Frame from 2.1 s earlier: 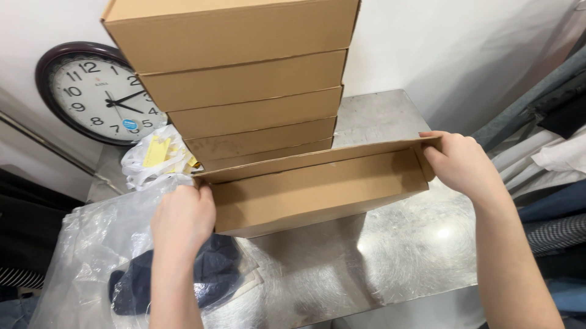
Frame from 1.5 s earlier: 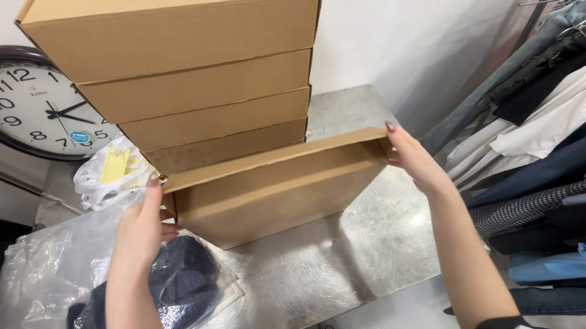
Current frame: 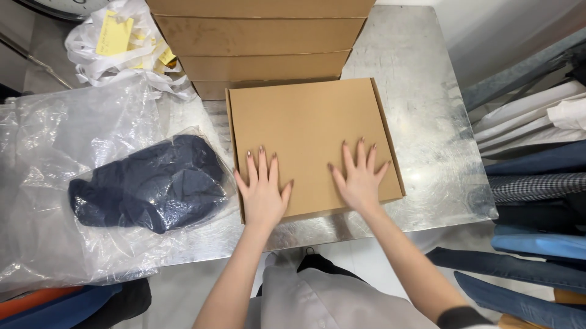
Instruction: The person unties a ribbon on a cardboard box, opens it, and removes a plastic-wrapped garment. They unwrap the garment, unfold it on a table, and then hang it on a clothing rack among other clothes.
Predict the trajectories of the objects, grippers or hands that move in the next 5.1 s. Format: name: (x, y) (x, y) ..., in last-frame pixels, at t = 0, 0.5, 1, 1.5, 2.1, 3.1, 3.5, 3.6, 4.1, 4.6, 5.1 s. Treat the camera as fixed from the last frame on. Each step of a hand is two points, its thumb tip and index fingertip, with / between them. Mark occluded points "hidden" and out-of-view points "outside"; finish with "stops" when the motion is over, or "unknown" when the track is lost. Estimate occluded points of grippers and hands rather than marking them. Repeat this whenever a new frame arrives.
brown cardboard box: (313, 148) (312, 154) (433, 171) hidden hidden outside outside outside hidden hidden hidden
navy blue T-shirt: (151, 186) (151, 186) (151, 186) (151, 186) hidden (159, 193) (163, 194) (169, 196) (267, 182) (289, 176) (285, 169)
clear plastic garment bag: (156, 190) (156, 190) (156, 190) (156, 190) hidden (163, 199) (166, 203) (173, 204) (262, 192) (290, 183) (287, 178)
left hand: (292, 182)/(274, 156) (255, 206)/(234, 190) (324, 196)/(307, 169) unknown
right hand: (332, 167)/(342, 144) (385, 177)/(383, 174) unknown

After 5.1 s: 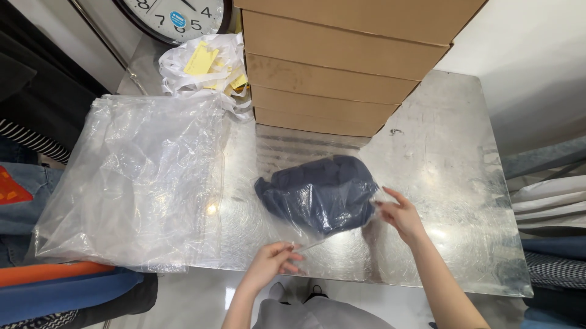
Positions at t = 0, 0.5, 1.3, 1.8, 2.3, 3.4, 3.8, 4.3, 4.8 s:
navy blue T-shirt: (320, 195) (318, 193) (271, 152) (315, 204) (317, 201) (397, 184) (397, 187) stops
clear plastic garment bag: (320, 203) (313, 202) (266, 162) (285, 199) (286, 194) (355, 189) (356, 191) (355, 193) (367, 191)
left hand: (291, 250)/(301, 246) (291, 202)/(281, 209) (262, 202)/(253, 227) (310, 254)/(313, 261) (274, 239)/(279, 247) (299, 229)/(292, 229) (300, 231)/(297, 212) (313, 241)/(319, 228) (332, 205)/(327, 199)
right hand: (382, 206)/(383, 191) (363, 194)/(376, 194) (341, 142)/(345, 148) (358, 172)/(365, 165) (350, 199)/(354, 200) (363, 200)/(387, 179) (364, 202)/(388, 179) (311, 215)/(320, 220) (331, 228)/(336, 236)

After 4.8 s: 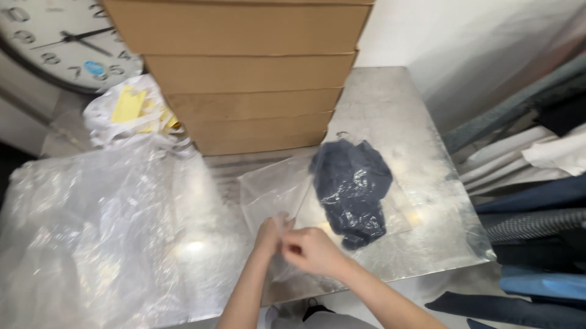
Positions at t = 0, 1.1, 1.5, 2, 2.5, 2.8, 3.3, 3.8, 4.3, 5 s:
navy blue T-shirt: (352, 190) (358, 182) (355, 191) (329, 218) (238, 220) (247, 214) stops
clear plastic garment bag: (316, 203) (323, 196) (322, 202) (355, 215) (390, 202) (380, 207) (378, 214) (347, 212) (345, 225) (158, 233)
left hand: (294, 220)/(289, 215) (341, 174)/(330, 190) (333, 182)/(330, 193) (302, 205)/(302, 217) (209, 205)/(214, 217) (239, 204)/(215, 196) (313, 230)/(311, 232) (295, 223)/(288, 211) (318, 262)/(318, 256) (47, 243)/(25, 248)
right hand: (286, 250)/(293, 257) (389, 189)/(386, 193) (392, 190)/(388, 195) (429, 186)/(427, 186) (479, 202)/(480, 206) (458, 218)/(458, 224) (444, 243)/(452, 260) (375, 189)/(384, 161) (376, 193)/(385, 196) (237, 201)/(238, 207)

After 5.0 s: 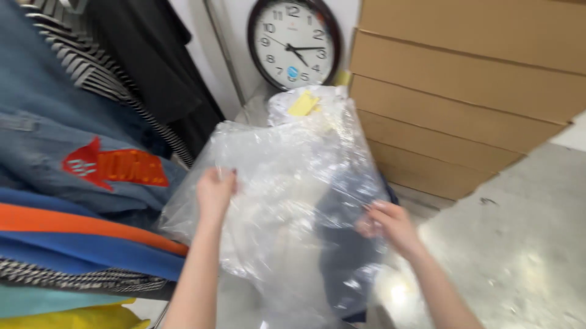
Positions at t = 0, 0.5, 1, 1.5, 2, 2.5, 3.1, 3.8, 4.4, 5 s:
navy blue T-shirt: (353, 238) (353, 238) (350, 235) (364, 240) (430, 271) (422, 270) (369, 251) (370, 254) (393, 260) (403, 265)
clear plastic garment bag: (298, 206) (240, 195) (233, 177) (365, 160) stops
left hand: (238, 176)/(224, 173) (249, 226)/(230, 205) (261, 221)/(250, 207) (329, 224)/(319, 217) (300, 222)/(301, 230) (305, 233)/(305, 244) (241, 227)/(230, 225) (403, 305)/(391, 296) (434, 277)/(431, 258) (397, 207)/(396, 208)
right hand: (367, 213)/(366, 218) (266, 197)/(279, 194) (357, 222)/(365, 212) (452, 248)/(449, 245) outside (443, 264)/(445, 250) (422, 185)/(424, 174) outside outside outside

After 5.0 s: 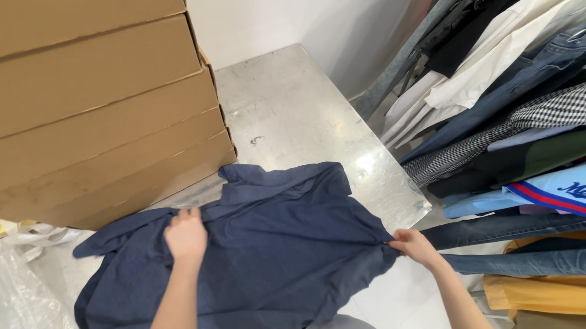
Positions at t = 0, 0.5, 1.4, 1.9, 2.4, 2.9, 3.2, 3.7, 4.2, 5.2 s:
navy blue T-shirt: (243, 251) (246, 247) (253, 226) (239, 242) (243, 236) (241, 239) (237, 240) (241, 245) (227, 261) (229, 310)
left hand: (191, 218)/(192, 218) (234, 217)/(226, 190) (221, 210)/(205, 195) (143, 248)/(140, 252) (174, 246)/(158, 227) (171, 252)/(140, 242) (190, 302)/(160, 294) (212, 290)/(184, 285) (332, 248)/(323, 247) (294, 319)/(297, 311)
right hand: (389, 243)/(392, 246) (364, 209)/(370, 195) (298, 185)/(300, 164) (268, 161)/(272, 162) (264, 191)/(262, 167) (295, 199)/(297, 176) (332, 199)/(337, 177) (377, 216)/(388, 222) (335, 287)/(326, 275) (339, 239)/(344, 240)

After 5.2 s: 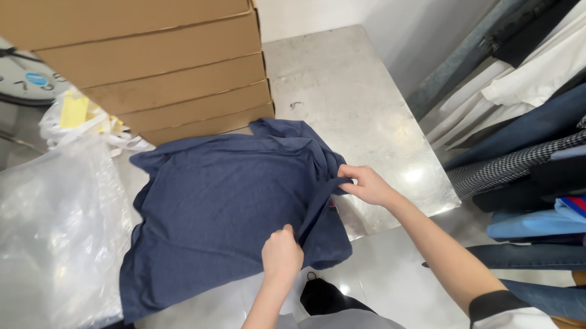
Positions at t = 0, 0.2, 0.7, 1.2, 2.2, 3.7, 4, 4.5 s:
navy blue T-shirt: (233, 215) (227, 230) outside outside outside outside outside outside
left hand: (286, 246)/(290, 242) (262, 282)/(268, 277) outside outside outside outside outside outside
right hand: (341, 185)/(344, 187) (342, 219)/(349, 216) outside outside outside unknown

